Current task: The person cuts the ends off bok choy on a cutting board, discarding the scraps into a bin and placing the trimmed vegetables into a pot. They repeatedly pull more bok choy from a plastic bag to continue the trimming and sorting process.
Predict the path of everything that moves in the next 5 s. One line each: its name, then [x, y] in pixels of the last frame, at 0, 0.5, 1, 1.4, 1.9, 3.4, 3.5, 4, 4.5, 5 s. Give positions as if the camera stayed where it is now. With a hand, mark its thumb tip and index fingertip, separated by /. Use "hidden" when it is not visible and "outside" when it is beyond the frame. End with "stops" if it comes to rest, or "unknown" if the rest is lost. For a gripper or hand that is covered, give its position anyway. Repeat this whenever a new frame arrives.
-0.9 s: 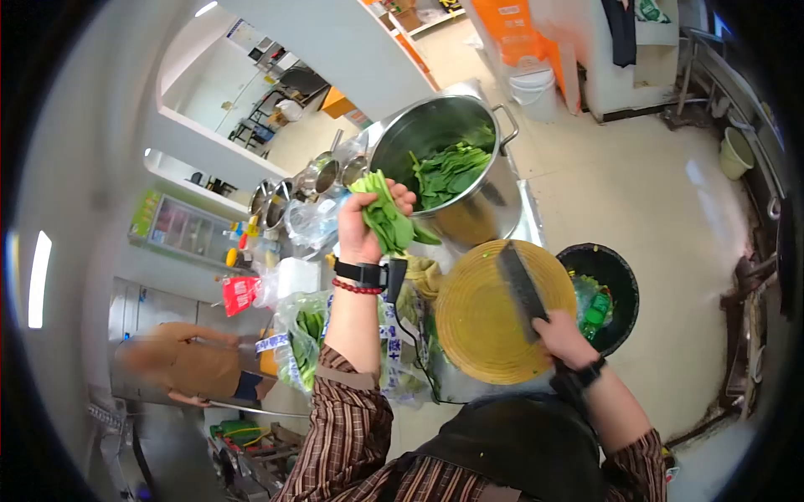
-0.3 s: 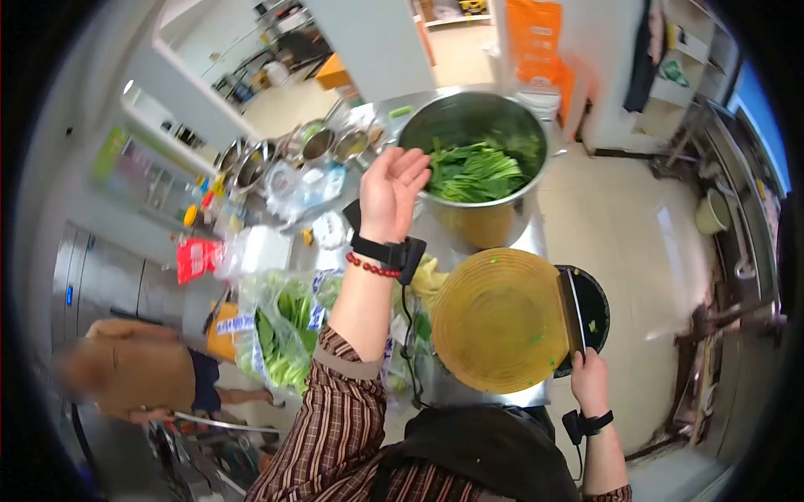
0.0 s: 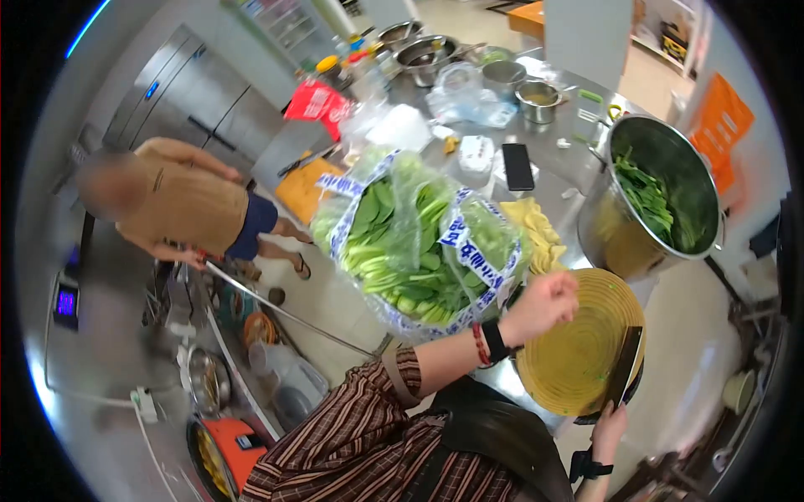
dark-bladed kitchen knife: [624, 368] [628, 359] [632, 361] [639, 352] [637, 354] [610, 319] [609, 319] [620, 325] [620, 326] [627, 328]
left hand: [574, 297]/[577, 287] [538, 367]/[537, 355] [578, 398]/[577, 388] [621, 435]/[615, 428] [606, 491]/[600, 487] outside outside outside outside [677, 500]/outside
right hand: [610, 400]/[610, 400] [633, 394]/[631, 396] [646, 392]/[643, 393] [659, 368]/[655, 368] [656, 363]/[661, 360] [636, 310]/[636, 300] [635, 309]/[636, 300] [643, 315]/[646, 308] [642, 315]/[646, 308] [648, 319]/[654, 309]

